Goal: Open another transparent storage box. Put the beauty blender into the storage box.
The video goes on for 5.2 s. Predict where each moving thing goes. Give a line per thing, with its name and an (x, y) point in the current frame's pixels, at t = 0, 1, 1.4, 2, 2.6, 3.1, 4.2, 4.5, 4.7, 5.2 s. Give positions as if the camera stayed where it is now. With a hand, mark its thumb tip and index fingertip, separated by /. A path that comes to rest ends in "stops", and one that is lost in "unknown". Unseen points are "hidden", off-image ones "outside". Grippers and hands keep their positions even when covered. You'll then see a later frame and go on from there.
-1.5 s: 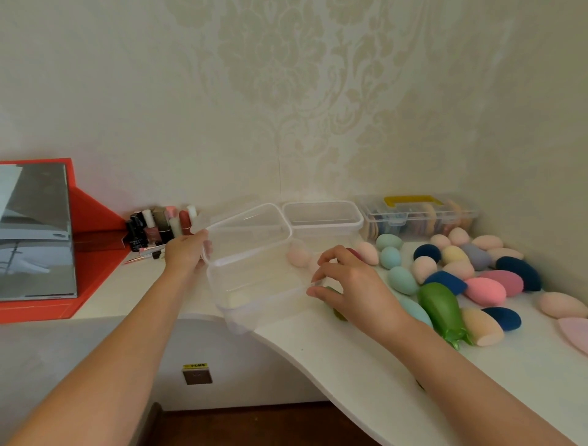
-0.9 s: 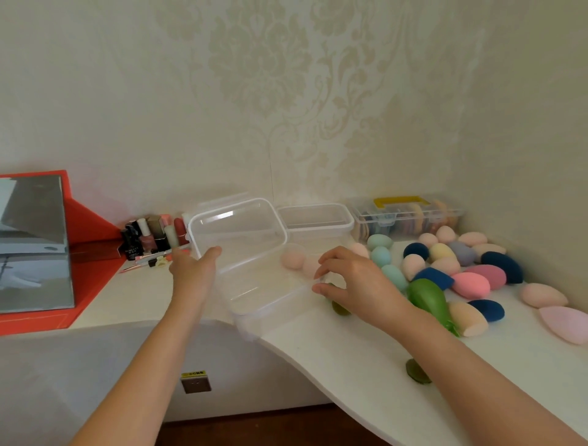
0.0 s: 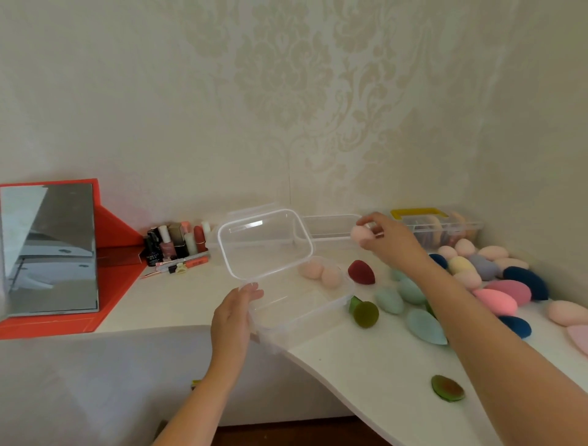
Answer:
clear storage box with hinged lid: (285, 280) (285, 283) (287, 281) (288, 279) (285, 281) (281, 279) (291, 276) (289, 276) (285, 278) (270, 279)
pale pink beauty blender: (362, 235) (262, 304) (257, 303) (258, 303) (259, 304) (258, 305) (267, 294) (258, 293) (260, 295) (240, 298)
peach-pink beauty blender: (331, 277) (331, 277) (331, 277) (333, 274) (301, 239) (284, 311) (271, 319) (265, 319) (265, 320) (241, 323)
left hand: (251, 285)/(265, 283) (268, 304)/(281, 292) (264, 299)/(275, 290) (262, 302)/(276, 291) (263, 302)/(278, 290) (262, 304)/(279, 295) (270, 306)/(281, 285) (273, 312)/(286, 290) (266, 314)/(281, 291) (237, 314)/(254, 287)
right hand: (362, 237)/(356, 222) (270, 287)/(263, 285) (322, 230)/(316, 228) (334, 272)/(322, 269) (275, 246)/(296, 238) (287, 325)/(279, 300) (273, 319)/(273, 314) (278, 325)/(264, 306) (282, 304)/(268, 300) (308, 274)/(299, 260)

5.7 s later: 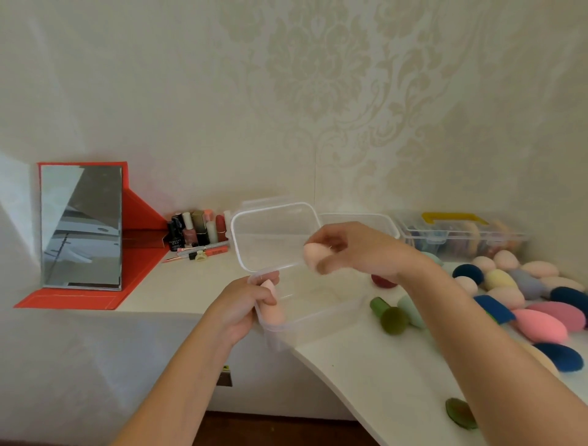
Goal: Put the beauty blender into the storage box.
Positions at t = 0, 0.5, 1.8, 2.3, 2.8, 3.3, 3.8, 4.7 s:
clear storage box with hinged lid: (294, 276) (320, 273) (338, 273) (337, 273) (331, 267) stops
pale pink beauty blender: (267, 290) (293, 282) (310, 282) (309, 281) (310, 279) (308, 281) hidden hidden
peach-pink beauty blender: (271, 313) hidden (315, 301) (314, 300) (316, 300) (320, 306) stops
light pink beauty blender: (318, 257) (308, 306) (319, 325) (319, 326) (322, 326) stops
mint green beauty blender: hidden hidden (440, 304) (393, 247) (328, 283) (323, 282) (329, 288) (329, 290)
mint green beauty blender: (440, 302) (440, 302) (440, 302) (440, 302) (440, 302) (440, 302) (414, 289) (364, 264)
left hand: (273, 303)/(282, 281) (296, 302)/(311, 280) (314, 286)/(322, 273) (315, 287)/(322, 274) (316, 288)/(326, 274) (312, 277)/(304, 260) (311, 284)/(330, 299) (310, 284)/(329, 301)
right hand: (315, 270)/(304, 250) (311, 313)/(300, 297) (428, 317)/(410, 284) (384, 258)/(376, 233) (336, 278)/(320, 269) (340, 281)/(324, 279) (378, 260)/(366, 258) (350, 273)/(348, 250)

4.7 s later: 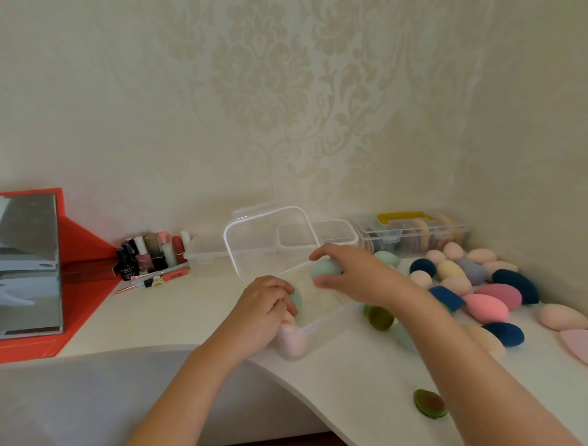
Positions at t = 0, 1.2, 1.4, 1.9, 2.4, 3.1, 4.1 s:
mint green beauty blender: (325, 270) (302, 309) (301, 309) (302, 309) (297, 302) (297, 299) (302, 310)
mint blue beauty blender: hidden hidden (382, 261) (360, 252) (313, 302) (314, 336) (318, 338)
left hand: (275, 297)/(295, 311) (286, 303)/(300, 320) (285, 301)/(301, 319) (286, 303)/(301, 320) (287, 303)/(304, 320) (285, 302)/(298, 323) (314, 313)/(319, 319)
right hand: (312, 281)/(310, 258) (358, 250)/(343, 250) (388, 270)/(386, 255) (345, 263)/(356, 243) (309, 304)/(304, 296) (300, 323)/(302, 325) (404, 276)/(408, 260)

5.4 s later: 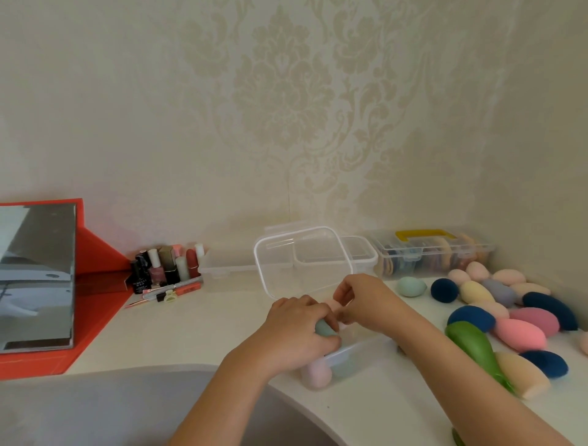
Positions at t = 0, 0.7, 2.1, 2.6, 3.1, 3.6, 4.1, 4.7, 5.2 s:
peach beauty blender: (492, 310) hidden (353, 323) (361, 330) (360, 327) (361, 328) hidden hidden hidden
beige-peach beauty blender: (530, 290) (530, 290) (530, 290) (530, 290) (503, 268) (472, 243) (372, 319) (370, 352) (377, 349)
left hand: (341, 332)/(343, 319) (344, 315)/(355, 304) (349, 321)/(351, 301) (347, 325)/(363, 323) (347, 325)/(360, 319) (347, 326)/(362, 321) (357, 329)/(353, 324) (350, 324)/(350, 321) (342, 306)/(351, 316)
right hand: (336, 314)/(335, 300) (474, 268)/(464, 271) (353, 331)/(350, 315) (396, 270)/(392, 278) (513, 287)/(523, 286) (453, 242)/(462, 233) (355, 330)/(344, 320) (354, 343)/(351, 322) (372, 327)/(358, 313)

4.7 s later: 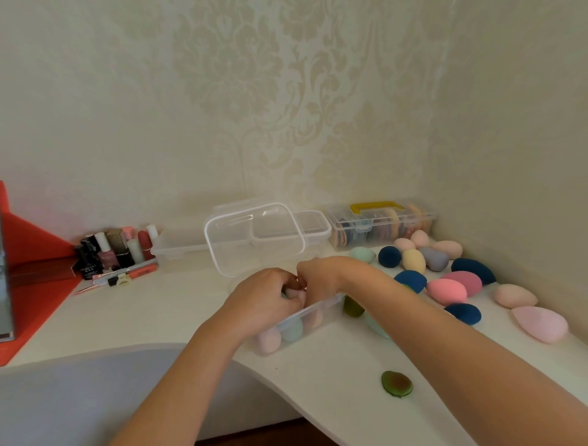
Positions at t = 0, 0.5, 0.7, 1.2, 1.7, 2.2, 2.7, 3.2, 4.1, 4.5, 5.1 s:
beige-peach beauty blender: (312, 317) (311, 313) (340, 325) stops
dark blue beauty blender: (410, 281) (410, 281) (410, 281) (410, 281) (410, 281) (408, 279) (343, 267) (339, 268) (329, 286) (330, 283) (333, 283)
dark blue beauty blender: (390, 257) (390, 257) (390, 257) (390, 257) (390, 257) (390, 257) (390, 257) (390, 257) (390, 257) (390, 257) (348, 254)
left hand: (299, 293)/(301, 291) (293, 278)/(302, 287) (310, 286)/(310, 274) (323, 300)/(324, 294) (340, 301)/(338, 290) (342, 301)/(339, 293) (342, 301)/(337, 292) (342, 302)/(338, 294) (339, 305)/(339, 297) (340, 305)/(334, 290) (344, 302)/(338, 273)
right hand: (304, 311)/(304, 291) (319, 295)/(306, 283) (325, 283)/(312, 277) (389, 251)/(384, 251) (452, 269)/(424, 260) (420, 277)/(390, 269) (334, 285)/(326, 263) (322, 272)/(332, 262) (330, 274)/(322, 259) (407, 243)/(396, 232) (338, 252)/(337, 241)

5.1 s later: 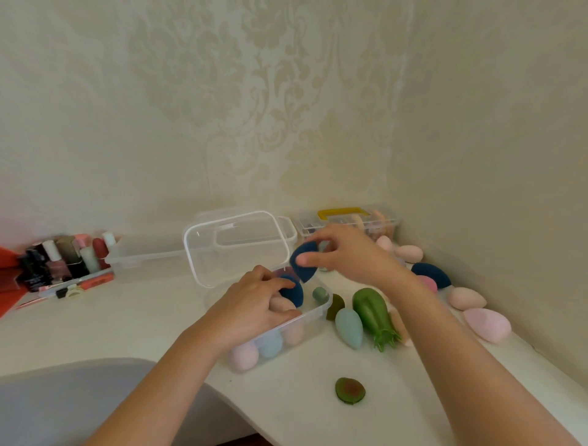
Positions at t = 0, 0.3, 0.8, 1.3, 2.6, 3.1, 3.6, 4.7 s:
dark blue beauty blender: (304, 260) (303, 293) (300, 301) (304, 298) (304, 298) hidden hidden (301, 293)
large dark blue beauty blender: (432, 274) (432, 274) (432, 274) (432, 274) (315, 263) (307, 292) (299, 299) (308, 313)
left hand: (302, 309)/(299, 280) (304, 312)/(301, 292) (300, 313)/(293, 310) (301, 311)/(307, 301) (301, 310)/(305, 301) (302, 308)/(299, 299) (301, 313)/(298, 312) (178, 238)/(194, 247)
right hand: (296, 259)/(297, 248) (289, 295)/(291, 285) (298, 295)/(294, 291) (364, 224)/(364, 228) (310, 278)/(292, 247) (296, 284)/(289, 287) (296, 307)/(294, 301) (305, 326)/(318, 285)

